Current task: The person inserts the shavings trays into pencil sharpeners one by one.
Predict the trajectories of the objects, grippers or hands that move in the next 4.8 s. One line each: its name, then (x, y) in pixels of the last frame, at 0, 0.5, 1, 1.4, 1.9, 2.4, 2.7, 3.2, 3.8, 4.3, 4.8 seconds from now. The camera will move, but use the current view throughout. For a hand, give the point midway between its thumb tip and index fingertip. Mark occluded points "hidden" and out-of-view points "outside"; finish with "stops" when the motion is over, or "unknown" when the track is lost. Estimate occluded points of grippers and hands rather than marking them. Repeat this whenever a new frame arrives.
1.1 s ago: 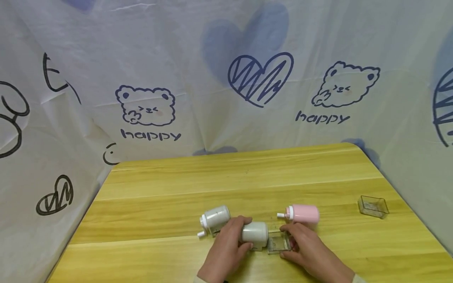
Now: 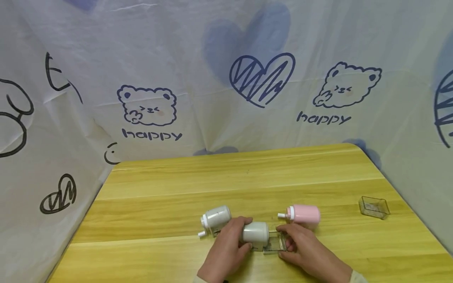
right hand: (273, 235) (272, 235) (272, 234) (272, 234) (270, 234) (269, 233) (268, 233) (268, 233) (268, 233) (266, 233) (263, 234)

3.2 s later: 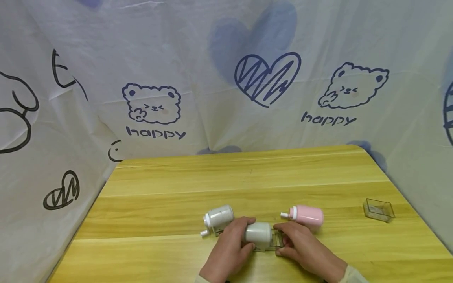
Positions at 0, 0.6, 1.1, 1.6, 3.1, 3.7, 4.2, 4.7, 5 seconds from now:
right hand: (271, 234) (271, 234) (269, 234) (266, 235) (263, 237) (260, 234) (258, 230) (257, 231) (271, 230)

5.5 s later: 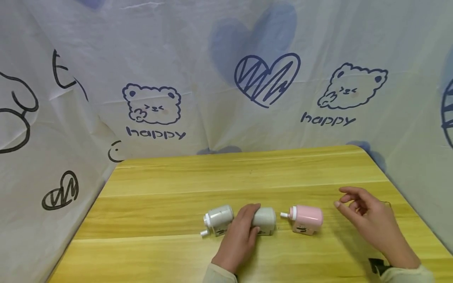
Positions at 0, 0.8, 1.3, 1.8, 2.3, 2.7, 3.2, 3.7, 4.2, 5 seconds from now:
clear plastic shavings tray: (377, 210) (376, 210) (374, 210) (369, 213) (350, 222) (344, 233) (342, 235) stops
left hand: (256, 211) (269, 220) (274, 229) (273, 232) (273, 236) (273, 236) (273, 236) (275, 227) (291, 217) (295, 210)
right hand: (330, 194) (366, 205) (368, 204) (364, 208) (348, 219) (342, 226) (340, 229) stops

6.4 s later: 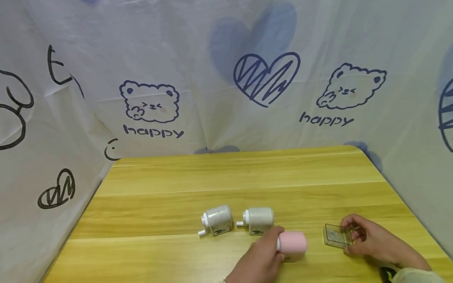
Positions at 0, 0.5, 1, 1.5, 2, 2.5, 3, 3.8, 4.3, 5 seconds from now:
clear plastic shavings tray: (338, 236) (334, 236) (328, 240) (323, 241) (317, 243) (314, 246) (310, 247) (305, 249) stops
right hand: (335, 232) (333, 232) (328, 236) (324, 237) (318, 238) (315, 240) (312, 241) (306, 243) stops

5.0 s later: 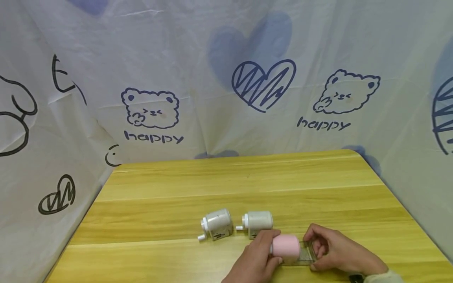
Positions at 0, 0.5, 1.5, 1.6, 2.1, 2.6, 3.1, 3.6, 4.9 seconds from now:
right hand: (303, 247) (303, 246) (300, 247) (299, 247) (298, 247) (294, 248) (293, 249) (291, 249) (282, 245)

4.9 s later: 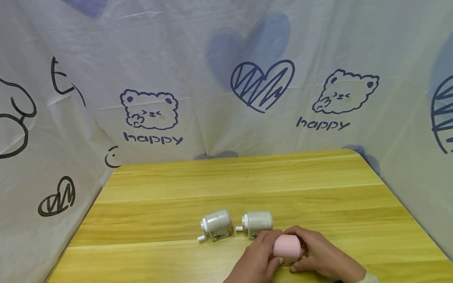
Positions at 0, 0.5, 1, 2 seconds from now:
pink pencil sharpener: (287, 248) (286, 248) (291, 245) (304, 228)
right hand: (281, 245) (282, 246) (288, 241) (301, 227)

